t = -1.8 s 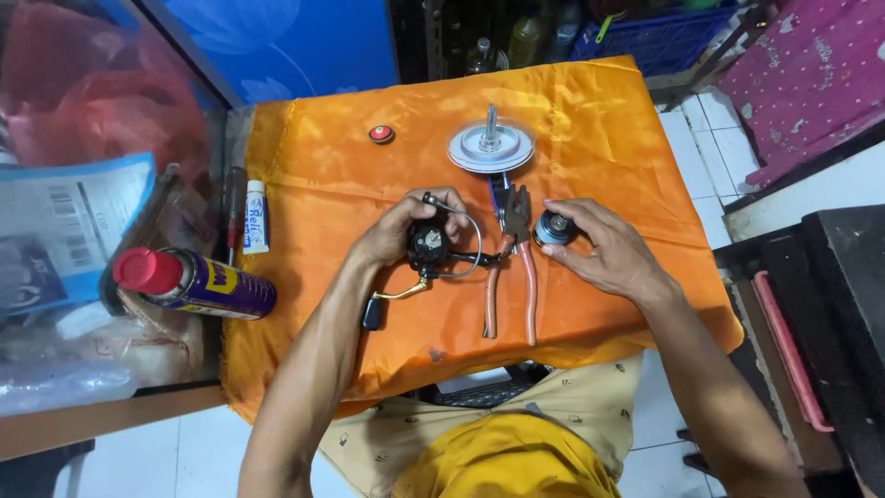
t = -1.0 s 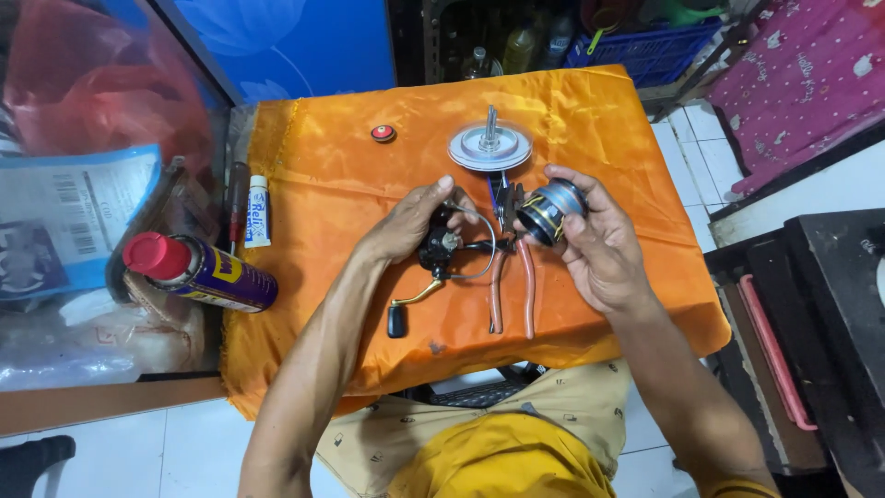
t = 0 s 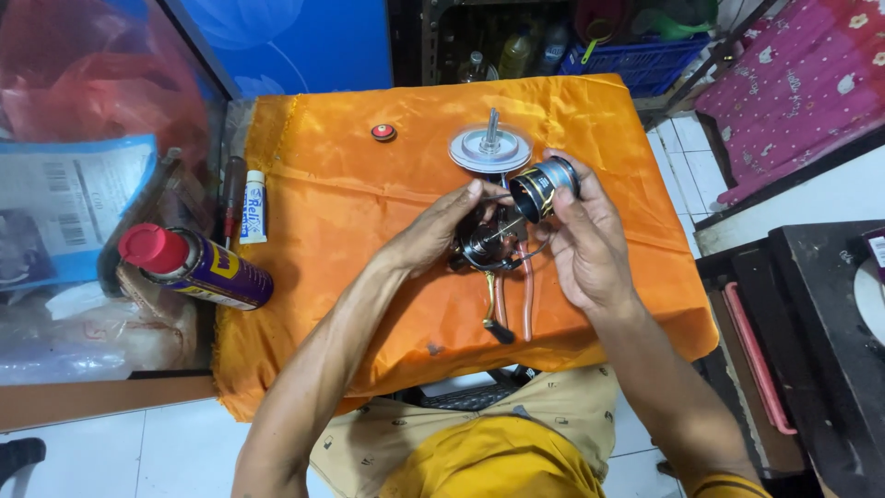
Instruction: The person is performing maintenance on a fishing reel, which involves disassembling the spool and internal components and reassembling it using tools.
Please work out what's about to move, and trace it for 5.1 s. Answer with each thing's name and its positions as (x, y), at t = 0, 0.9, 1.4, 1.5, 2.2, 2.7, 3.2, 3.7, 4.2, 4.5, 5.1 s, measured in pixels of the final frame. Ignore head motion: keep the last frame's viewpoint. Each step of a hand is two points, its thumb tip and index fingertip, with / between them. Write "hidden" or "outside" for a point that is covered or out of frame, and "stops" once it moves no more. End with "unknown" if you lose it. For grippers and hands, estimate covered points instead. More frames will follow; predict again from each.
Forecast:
black spinning reel body with gold crank: (483, 243) (496, 242) (488, 257) stops
black and silver reel spool: (543, 188) (559, 182) (514, 221) (512, 229) (510, 221) (498, 228) (471, 246) (460, 246) (460, 245) (454, 237) (435, 233)
left hand: (478, 187)/(514, 200) (500, 221)/(505, 181) (490, 213)/(499, 205) (483, 216)/(500, 204) (505, 219)/(503, 194) (484, 212)/(491, 194) (457, 211)/(478, 197) (455, 209)/(480, 212) (455, 212)/(475, 202) (449, 205)/(481, 180) (421, 198)/(464, 177)
right hand: (560, 187)/(553, 154) (577, 188)/(567, 130) (506, 260)/(523, 173) (501, 259)/(515, 197) (510, 244)/(526, 204) (518, 256)/(524, 195) (513, 262)/(504, 219) (520, 248)/(511, 224) (494, 261)/(491, 227) (510, 236)/(507, 208) (496, 237)/(485, 219)

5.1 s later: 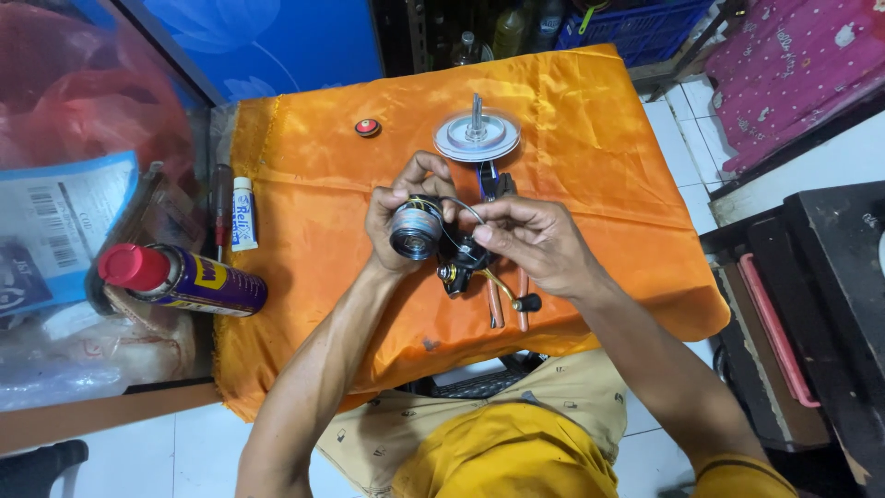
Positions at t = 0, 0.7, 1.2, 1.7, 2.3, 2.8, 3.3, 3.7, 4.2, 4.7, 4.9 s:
black spinning reel body with gold crank: (466, 256) (469, 239) (470, 240) (464, 233) (455, 239) (460, 229) (467, 232) (464, 236) (466, 236) (464, 235) (453, 246)
black and silver reel spool: (416, 230) (399, 227) (332, 280) (380, 275) (372, 270) hidden hidden hidden hidden (376, 277) (376, 277)
left hand: (399, 196)/(442, 170) (387, 191)/(426, 218) (316, 265)/(359, 264) (413, 298)/(375, 263) (403, 283)/(380, 225) (479, 272)/(443, 147) (487, 282)/(467, 177) (475, 278)/(443, 163) (471, 272)/(475, 201) (283, 162)/(362, 136) (279, 144)/(353, 136)
right hand: (473, 232)/(463, 213) (485, 209)/(474, 194) (489, 213)/(477, 195) (473, 223)/(463, 199) (464, 242)/(447, 210) (470, 232)/(453, 201) (506, 227)/(493, 213) (503, 227)/(499, 203) (560, 247)/(563, 225) (551, 234)/(548, 219) (486, 230)/(494, 213)

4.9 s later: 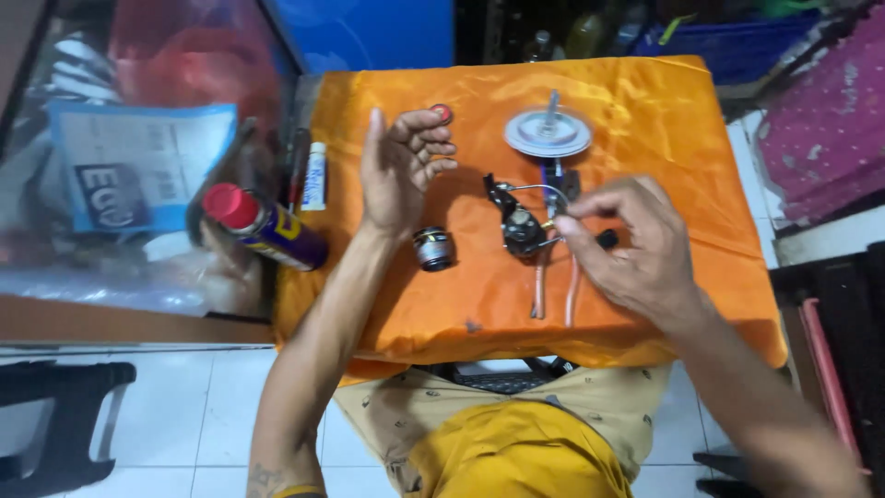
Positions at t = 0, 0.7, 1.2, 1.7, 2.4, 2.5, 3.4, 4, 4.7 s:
red and black screwdriver: (297, 173) (297, 173) (295, 197) (316, 138) (636, 293) (629, 310) (601, 318) (605, 323) (594, 323)
left hand: (371, 116)/(437, 117) (390, 126)/(428, 122) (410, 141)/(438, 136) (406, 147)/(442, 159) (477, 226)/(475, 163) (508, 265)/(516, 174) (532, 280)/(557, 186) (523, 275)/(553, 180) (523, 267)/(551, 192)
right hand: (559, 222)/(570, 206) (296, 182)/(283, 178) (297, 181)/(300, 178) (319, 117)/(315, 113) (655, 319)/(642, 296) (648, 339)/(641, 310) (614, 343)/(610, 312) (621, 350)/(618, 321) (603, 347)/(603, 315)

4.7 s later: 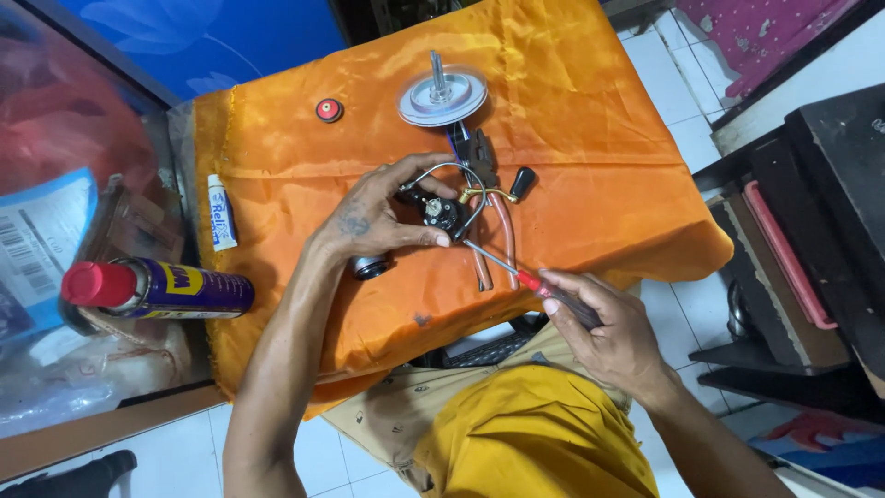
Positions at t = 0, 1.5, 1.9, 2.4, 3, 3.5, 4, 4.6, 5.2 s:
right hand: (549, 302)/(541, 271) (540, 300)/(556, 269) (539, 295)/(561, 271) (549, 290)/(549, 290) (548, 291)/(555, 282) (548, 284)/(553, 284) (542, 285)/(559, 284) (532, 301)/(568, 270) (535, 297)/(555, 274)

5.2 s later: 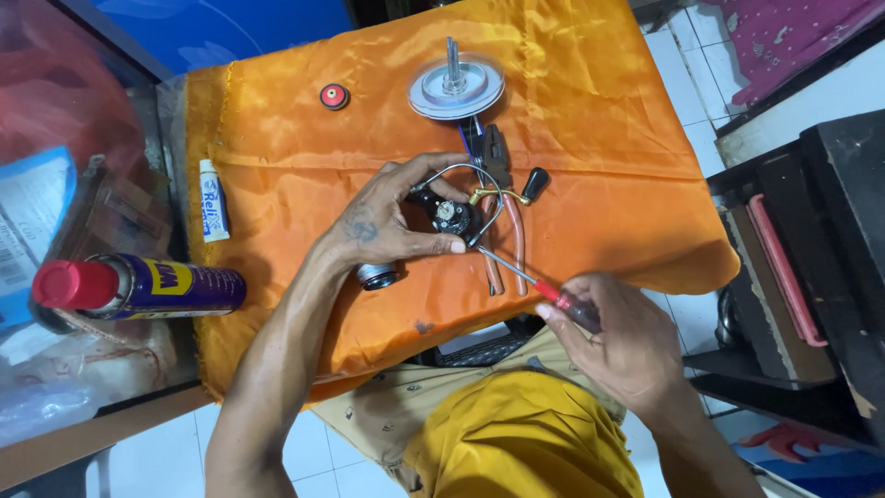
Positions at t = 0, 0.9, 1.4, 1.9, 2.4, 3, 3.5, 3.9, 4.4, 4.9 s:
black spinning reel body with gold crank: (452, 217) (452, 219) (453, 220) (450, 219) (454, 222) (455, 224) (456, 223) (461, 220) (455, 222) (463, 236)
red and black screwdriver: (549, 292) (548, 291) (546, 291) (593, 252) (601, 251) (613, 251) (668, 237) (654, 239) (637, 254) (600, 249)
left hand: (467, 250)/(472, 159) (464, 254)/(468, 160) (465, 254)/(468, 158) (468, 255)/(469, 157) (462, 256)/(467, 160) (396, 200)/(413, 122) (476, 285)/(414, 142) (477, 261)/(437, 195) (448, 242)/(443, 181) (487, 309)/(457, 165)
right hand: (548, 313)/(570, 290) (546, 315)/(569, 289) (547, 314)/(568, 288) (590, 272)/(611, 253) (620, 258)/(586, 215) (632, 252)/(571, 198) (667, 250)/(646, 190) (641, 246)/(635, 234) (627, 257)/(600, 225) (596, 276)/(572, 234)

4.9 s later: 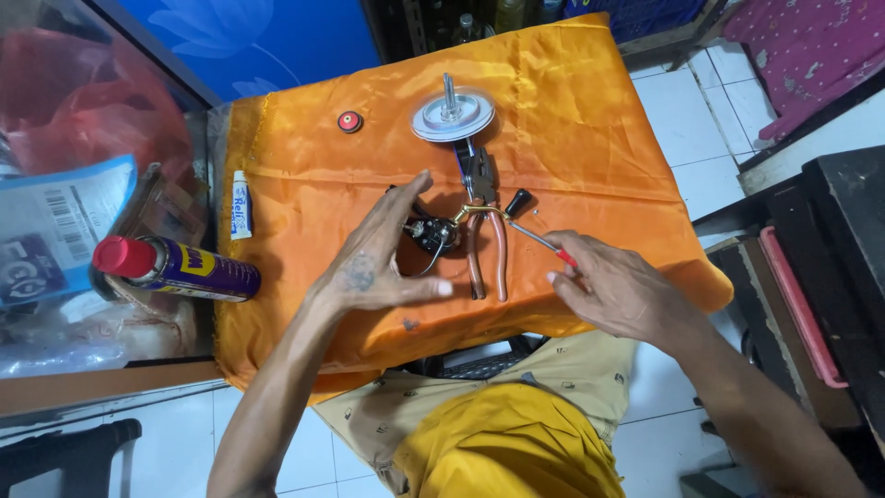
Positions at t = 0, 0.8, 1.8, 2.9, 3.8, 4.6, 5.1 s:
red and black screwdriver: (564, 256) (512, 249) (502, 251) (472, 250) (490, 246) stops
left hand: (451, 299)/(431, 174) (434, 267)/(432, 247) (433, 271)/(418, 262) (419, 274)/(413, 266) stops
right hand: (560, 280)/(541, 242) (534, 263)/(504, 237) (519, 249)/(505, 248) (508, 256)/(497, 249) (495, 275)/(529, 217) (492, 259)/(532, 228) (502, 251)/(541, 220)

